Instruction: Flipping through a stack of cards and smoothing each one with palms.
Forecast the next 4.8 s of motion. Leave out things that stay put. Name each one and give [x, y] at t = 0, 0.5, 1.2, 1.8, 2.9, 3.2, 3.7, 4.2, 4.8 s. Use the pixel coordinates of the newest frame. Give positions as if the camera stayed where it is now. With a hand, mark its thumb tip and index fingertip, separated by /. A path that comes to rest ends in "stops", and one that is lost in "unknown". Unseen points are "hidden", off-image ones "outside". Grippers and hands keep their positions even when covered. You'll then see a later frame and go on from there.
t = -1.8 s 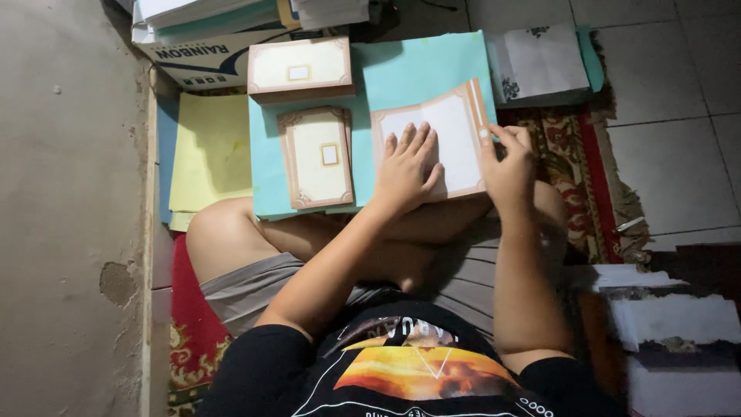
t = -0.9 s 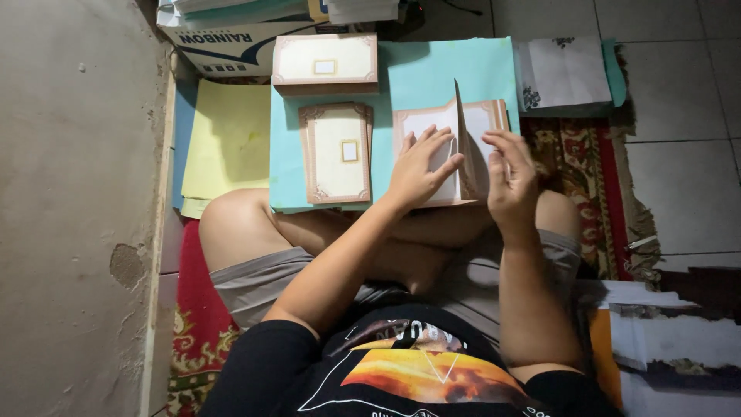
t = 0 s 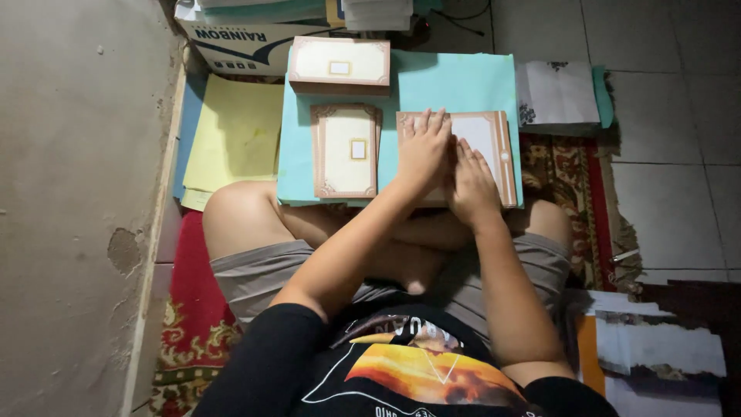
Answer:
left hand: [447, 143]/[450, 120] [442, 149]/[443, 115] [444, 145]/[446, 115] [449, 151]/[445, 118] [451, 126]/[445, 100] [457, 118]/[437, 96] [461, 119]/[437, 103] [450, 114]/[433, 95] [462, 115]/[442, 91]
right hand: [446, 175]/[454, 145] [460, 149]/[443, 117] [459, 170]/[455, 139] [462, 185]/[459, 153] [451, 202]/[448, 187] [456, 184]/[453, 178] [449, 188]/[449, 180] [467, 166]/[459, 141] [459, 176]/[461, 160]

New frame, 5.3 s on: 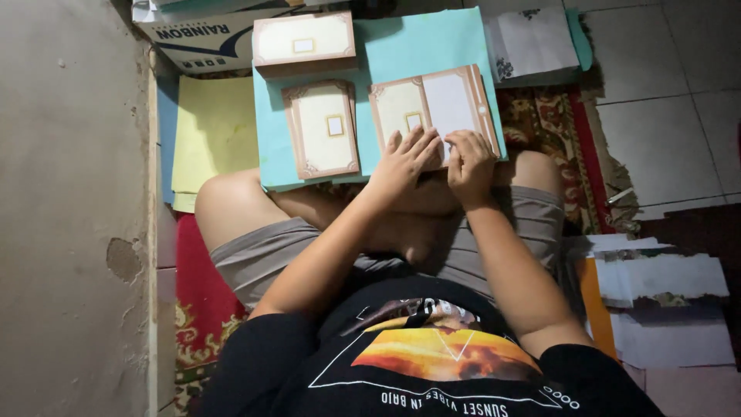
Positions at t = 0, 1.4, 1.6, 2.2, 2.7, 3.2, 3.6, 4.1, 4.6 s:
cream folding card with brown ornate border: [402, 124] [350, 112] [324, 135] stops
cream folding card with brown ornate border: [452, 114] [452, 114] [452, 114] [452, 114] [452, 114] [452, 114] [422, 125] [418, 122] [413, 128]
left hand: [433, 181]/[436, 137] [388, 169]/[401, 159] [355, 180]/[369, 160] [383, 210]/[379, 206] [438, 155]/[435, 121] [437, 159]/[433, 122] [434, 146]/[428, 124] [422, 126]/[431, 123] [411, 131]/[412, 112]
right hand: [453, 144]/[442, 140] [445, 139]/[441, 136] [444, 139]/[441, 138] [443, 139]/[442, 141] [450, 143]/[449, 140] [471, 149]/[487, 129] [460, 138]/[463, 112] [412, 170]/[428, 140] [431, 155]/[428, 127]

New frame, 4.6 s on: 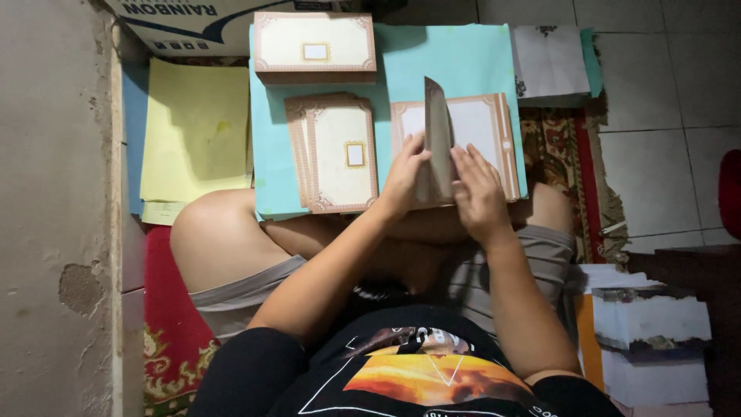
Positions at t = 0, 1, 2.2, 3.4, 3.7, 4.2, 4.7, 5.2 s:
cream folding card with brown ornate border: [434, 148] [414, 158] [407, 156] [407, 156] [404, 151] [404, 151] [404, 150] [407, 146]
left hand: [433, 153]/[433, 128] [435, 151]/[432, 116] [426, 145]/[422, 107] [427, 144]/[421, 108] [425, 142]/[419, 105] [430, 149]/[425, 112] [432, 175]/[425, 135] [428, 207]/[445, 171]
right hand: [455, 183]/[452, 149] [451, 172]/[435, 133] [436, 135]/[426, 101] [444, 177]/[432, 141] [432, 138]/[420, 101] [439, 168]/[433, 134] [443, 185]/[440, 151] [460, 184]/[453, 156]

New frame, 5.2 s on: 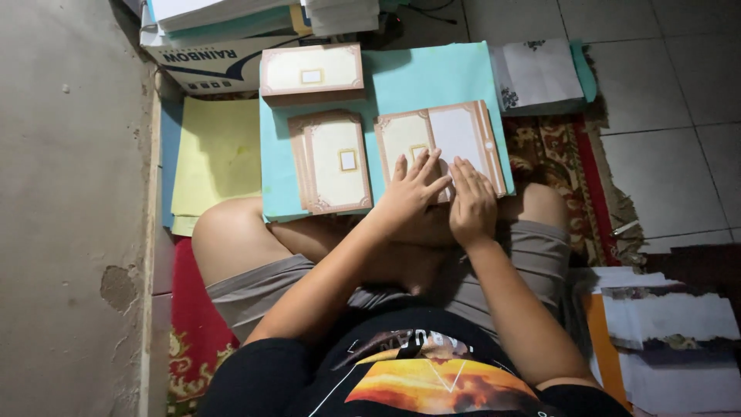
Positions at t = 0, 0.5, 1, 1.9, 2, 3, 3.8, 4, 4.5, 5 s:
cream folding card with brown ornate border: [409, 158] [397, 156] [336, 167] stops
cream folding card with brown ornate border: [459, 141] [459, 141] [459, 141] [459, 141] [459, 141] [434, 152] [435, 157] stops
left hand: [433, 214]/[447, 179] [427, 196]/[445, 173] [407, 208]/[414, 176] [444, 187]/[445, 154] [445, 187]/[446, 155] [443, 186]/[437, 150] [454, 205]/[438, 152] [455, 210]/[437, 153] [456, 201]/[437, 155] [440, 177]/[438, 159]
right hand: [459, 189]/[450, 163] [456, 186]/[452, 165] [455, 187]/[450, 164] [489, 178]/[498, 159] [489, 177]/[497, 158] [502, 173]/[498, 153] [495, 177]/[504, 161] [498, 177]/[503, 163] [537, 172]/[508, 158] [477, 206]/[473, 186]

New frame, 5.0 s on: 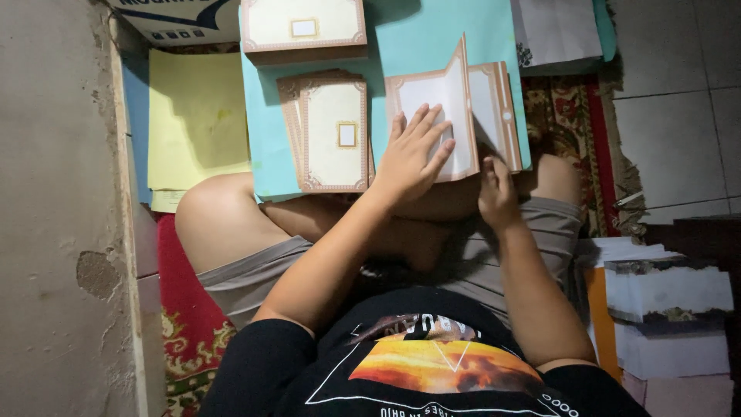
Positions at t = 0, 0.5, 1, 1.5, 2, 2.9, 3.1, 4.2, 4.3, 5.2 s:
cream folding card with brown ornate border: [447, 123] [442, 124] [444, 121] [431, 122] [415, 125] stops
left hand: [453, 146]/[449, 124] [454, 144]/[450, 126] [450, 144]/[452, 123] [419, 136]/[384, 74] [444, 133]/[442, 88] [435, 126]/[423, 86] [436, 124]/[425, 84] [436, 106]/[432, 67] [436, 114]/[431, 76] [434, 120]/[424, 84]
right hand: [486, 175]/[484, 154] [472, 166]/[453, 145] [520, 184]/[535, 125] [457, 167]/[455, 139] [457, 165]/[446, 137] [445, 115]/[432, 77] [450, 130]/[438, 90] [453, 167]/[451, 128] [452, 158]/[445, 118] [450, 140]/[436, 101]

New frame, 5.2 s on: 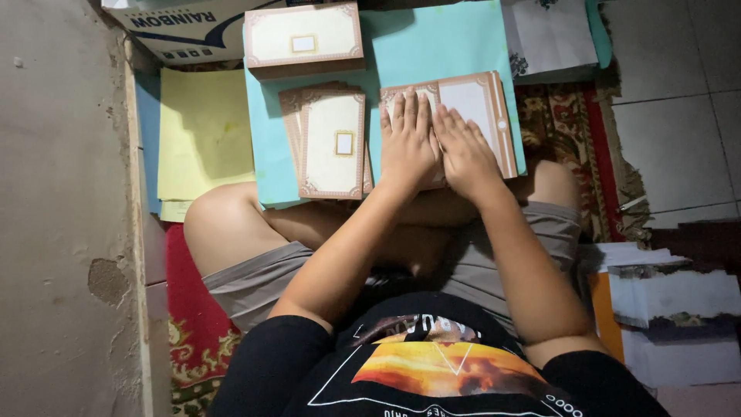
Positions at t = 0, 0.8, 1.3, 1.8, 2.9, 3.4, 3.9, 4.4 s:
cream folding card with brown ornate border: [413, 138] [412, 140] [409, 136] [409, 137] [417, 132] [364, 115] [347, 142] [347, 142]
left hand: [433, 130]/[424, 96] [437, 115]/[434, 80] [426, 136]/[415, 101] [429, 139]/[417, 102] [441, 189]/[458, 152] [395, 178]/[413, 158] [429, 175]/[444, 153] [446, 168]/[452, 131]
right hand: [450, 150]/[435, 113] [452, 177]/[444, 142] [439, 126]/[427, 89] [442, 140]/[430, 103] [474, 168]/[474, 136] [472, 172]/[473, 135] [467, 172]/[467, 139] [499, 157]/[517, 131]

